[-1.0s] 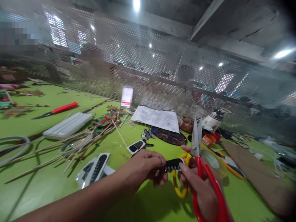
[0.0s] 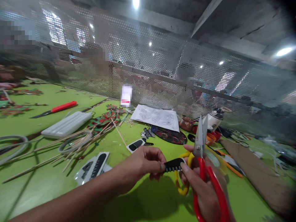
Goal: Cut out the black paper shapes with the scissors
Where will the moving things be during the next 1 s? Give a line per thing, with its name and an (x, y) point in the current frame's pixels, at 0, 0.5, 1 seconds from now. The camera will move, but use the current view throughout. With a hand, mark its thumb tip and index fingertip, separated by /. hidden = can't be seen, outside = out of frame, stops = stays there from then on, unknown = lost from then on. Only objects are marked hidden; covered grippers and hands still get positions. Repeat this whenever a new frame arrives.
red and yellow scissors: (201, 163) (202, 162) (189, 167)
black paper shape with white marks: (173, 165) (174, 165) (163, 180)
left hand: (167, 170)/(167, 170) (174, 172)/(168, 179) (174, 172)/(170, 176)
right hand: (184, 162)/(187, 147) (184, 160)/(188, 146) (173, 168)/(175, 153)

